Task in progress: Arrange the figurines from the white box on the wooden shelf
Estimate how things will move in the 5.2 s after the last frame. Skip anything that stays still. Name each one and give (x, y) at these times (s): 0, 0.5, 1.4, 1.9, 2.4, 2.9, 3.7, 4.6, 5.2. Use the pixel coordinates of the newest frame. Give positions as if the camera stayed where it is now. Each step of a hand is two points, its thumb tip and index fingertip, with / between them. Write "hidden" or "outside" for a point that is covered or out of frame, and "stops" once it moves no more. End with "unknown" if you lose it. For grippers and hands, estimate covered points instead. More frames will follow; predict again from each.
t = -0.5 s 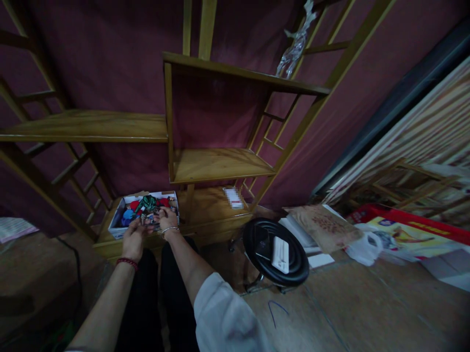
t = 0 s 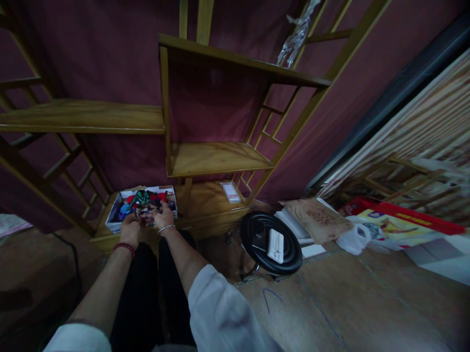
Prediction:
green action figurine: (144, 205) (146, 207) (146, 207) (149, 209) (157, 211) (158, 208) (151, 203) (144, 200) (144, 194)
left hand: (145, 219)/(144, 215) (148, 218)/(147, 217) (145, 215)/(144, 216) (149, 222)/(145, 219) (152, 225)/(148, 221) (157, 225)/(154, 220) (141, 223)/(142, 218) (118, 214)/(113, 204) (139, 203)/(127, 188)
right hand: (155, 210)/(158, 200) (157, 220)/(159, 206) (159, 221)/(158, 205) (159, 224)/(157, 207) (152, 226)/(152, 213) (149, 220)/(146, 218) (148, 213)/(149, 203) (139, 222)/(142, 204) (144, 217)/(141, 194)

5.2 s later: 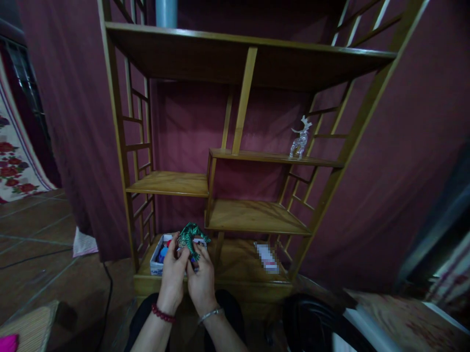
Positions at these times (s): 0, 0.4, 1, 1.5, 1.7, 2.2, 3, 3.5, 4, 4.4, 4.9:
green action figurine: (189, 240) (193, 243) (191, 235) (200, 240) (199, 241) (196, 247) (191, 246) (188, 242) (188, 240) (190, 239) (194, 239)
left hand: (189, 245)/(181, 233) (190, 248)/(187, 237) (184, 243)/(187, 239) (195, 246)/(198, 241) (195, 248)/(198, 243) (189, 255)/(192, 248) (186, 248)/(189, 243) (185, 241)/(182, 237) (186, 245)/(183, 235) (187, 242)/(186, 230) (189, 237)/(189, 228)
right hand: (188, 258)/(189, 239) (191, 261)/(192, 240) (215, 241)/(211, 230) (216, 236)/(210, 235) (214, 238)/(210, 235) (208, 243)/(208, 257) (202, 240)/(197, 249) (197, 239)/(193, 248) (197, 238)/(192, 247) (199, 238)/(193, 248) (204, 246)/(202, 243)

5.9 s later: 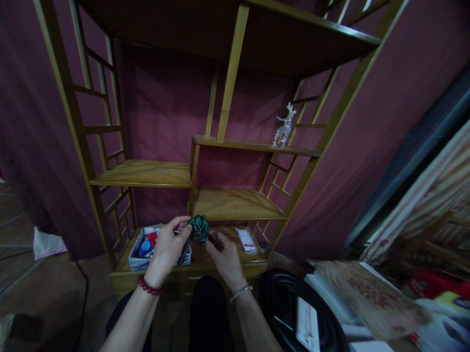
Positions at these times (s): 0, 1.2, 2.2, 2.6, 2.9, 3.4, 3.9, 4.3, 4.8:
green action figurine: (199, 231) (226, 220) (243, 204) (252, 195) (263, 187) (277, 173) (287, 159) (292, 148) (290, 131)
left hand: (193, 225)/(192, 219) (224, 232)/(222, 224) (242, 212)/(238, 214) (251, 200)/(248, 200) (261, 194)/(255, 189) (274, 182)/(269, 175) (277, 170)/(275, 166) (281, 159)/(281, 154) (285, 143)/(281, 138)
right hand: (204, 241)/(204, 234) (236, 232)/(231, 226) (254, 226)/(247, 214) (263, 217)/(257, 207) (272, 211)/(265, 199) (285, 198)/(281, 187) (297, 184)/(293, 174) (299, 173)/(296, 164) (295, 153)/(293, 147)

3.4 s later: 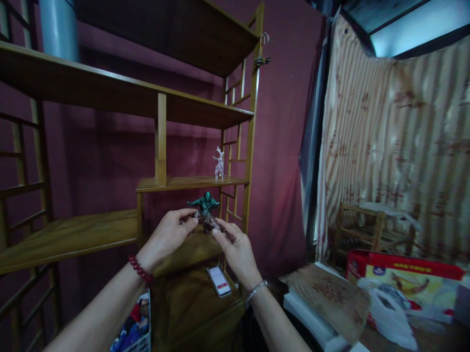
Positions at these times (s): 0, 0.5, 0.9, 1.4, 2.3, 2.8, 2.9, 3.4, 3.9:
green action figurine: (206, 209) (211, 196) (213, 187) (210, 173) (198, 163) (196, 163) (195, 163) (190, 163) (190, 164)
left hand: (201, 220)/(202, 211) (203, 208)/(204, 203) (205, 198)/(206, 192) (205, 184)/(205, 179) (197, 174)/(194, 171) (192, 172)/(189, 171) (191, 172)/(188, 171) (186, 172)/(186, 171) unknown
right hand: (215, 231)/(214, 220) (221, 216)/(220, 207) (222, 206)/(221, 198) (218, 190)/(217, 183) (207, 176)/(207, 172) (203, 175)/(205, 172) (202, 174)/(204, 172) (197, 175)/(198, 173) (196, 176)/(198, 175)

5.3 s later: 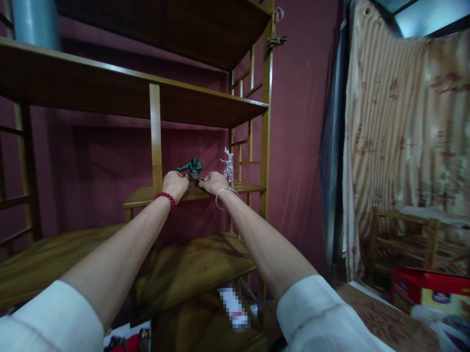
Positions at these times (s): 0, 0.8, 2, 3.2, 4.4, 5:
left hand: (185, 181)/(187, 180) (186, 181)/(186, 183) (188, 185)/(185, 186) (185, 187)/(183, 190) (197, 193)/(199, 196) (198, 194)/(200, 196)
right hand: (200, 185)/(204, 184) (200, 183)/(205, 186) (201, 183)/(206, 185) (210, 177)/(212, 181) (223, 177)/(235, 175) (226, 176)/(233, 175)

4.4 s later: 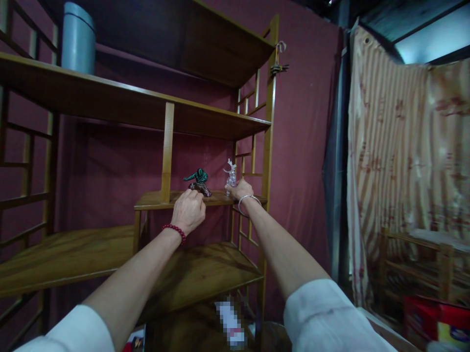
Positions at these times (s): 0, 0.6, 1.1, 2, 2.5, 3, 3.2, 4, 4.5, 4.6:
left hand: (201, 201)/(203, 204) (201, 201)/(203, 204) (201, 202)/(203, 203) (201, 202)/(202, 204) (202, 202)/(202, 204) (201, 202)/(202, 204) (201, 202)/(202, 204) (198, 213)/(204, 203) (190, 259)/(197, 246) (185, 277)/(192, 266)
right hand: (226, 187)/(237, 185) (228, 186)/(236, 186) (228, 187)/(235, 187) (229, 188)/(234, 189) (230, 188)/(235, 187) (228, 189)/(234, 188) (228, 188)/(235, 189) (250, 187)/(243, 187) (216, 243)/(209, 240) (200, 266)/(194, 263)

